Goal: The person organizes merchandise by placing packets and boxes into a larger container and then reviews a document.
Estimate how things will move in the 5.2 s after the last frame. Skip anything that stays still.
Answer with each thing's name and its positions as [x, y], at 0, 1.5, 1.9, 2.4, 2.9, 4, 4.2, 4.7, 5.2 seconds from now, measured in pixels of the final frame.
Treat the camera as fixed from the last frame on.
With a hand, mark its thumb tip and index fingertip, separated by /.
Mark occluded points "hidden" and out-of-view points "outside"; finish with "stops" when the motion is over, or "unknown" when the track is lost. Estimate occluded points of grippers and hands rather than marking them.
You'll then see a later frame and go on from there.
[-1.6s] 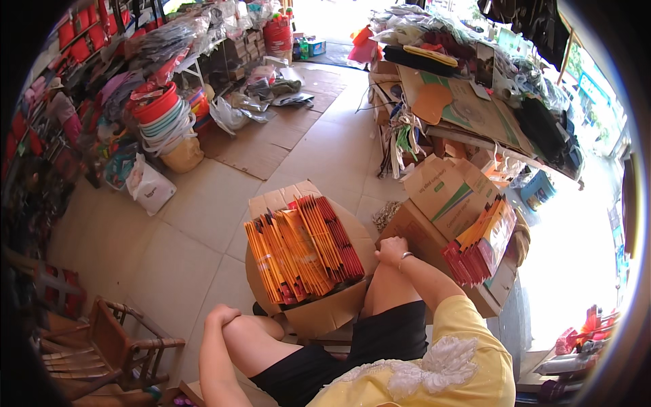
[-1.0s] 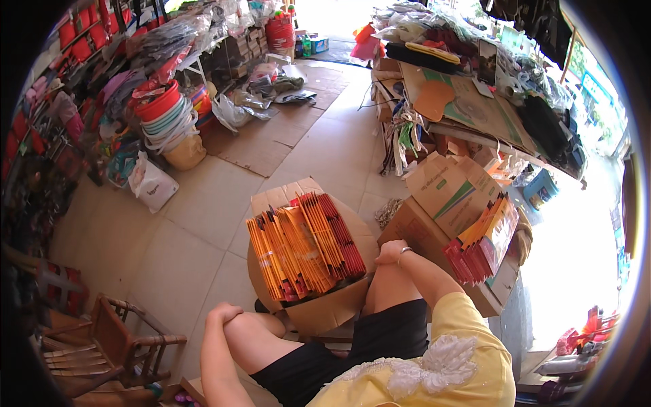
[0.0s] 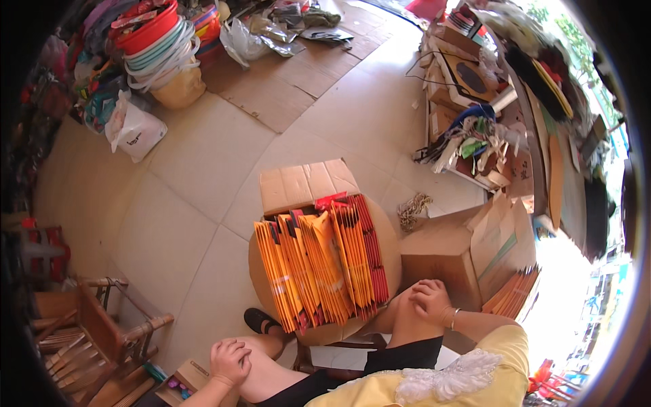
stapled white paper document: hidden [503, 7] [503, 7] [503, 7] [503, 7] [482, 13] [475, 6] [477, 1] [473, 0]
left hand: [245, 357]/[247, 354] [183, 378]/[189, 368] [125, 257]/[132, 256] [155, 112]/[158, 122] [206, 18]/[205, 21] outside outside outside outside
right hand: [417, 306]/[413, 299] [323, 361]/[341, 354] [280, 242]/[290, 246] [326, 91]/[330, 103] [386, 53]/[380, 65] [497, 1]/[497, 10] [493, 0]/[489, 7] [496, 0]/[491, 2] [497, 3]/[493, 2]

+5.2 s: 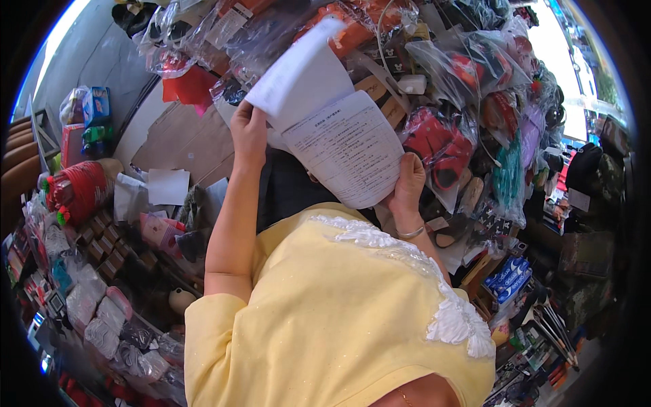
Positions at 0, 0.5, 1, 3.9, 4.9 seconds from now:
left hand: [264, 101]/[269, 97] [270, 98]/[277, 99] [321, 164]/[323, 157] [320, 170]/[312, 146] [320, 170]/[312, 145]
right hand: [406, 151]/[400, 169] [401, 161]/[398, 175] [399, 155]/[398, 170] [393, 163]/[389, 172] [393, 163]/[389, 171]

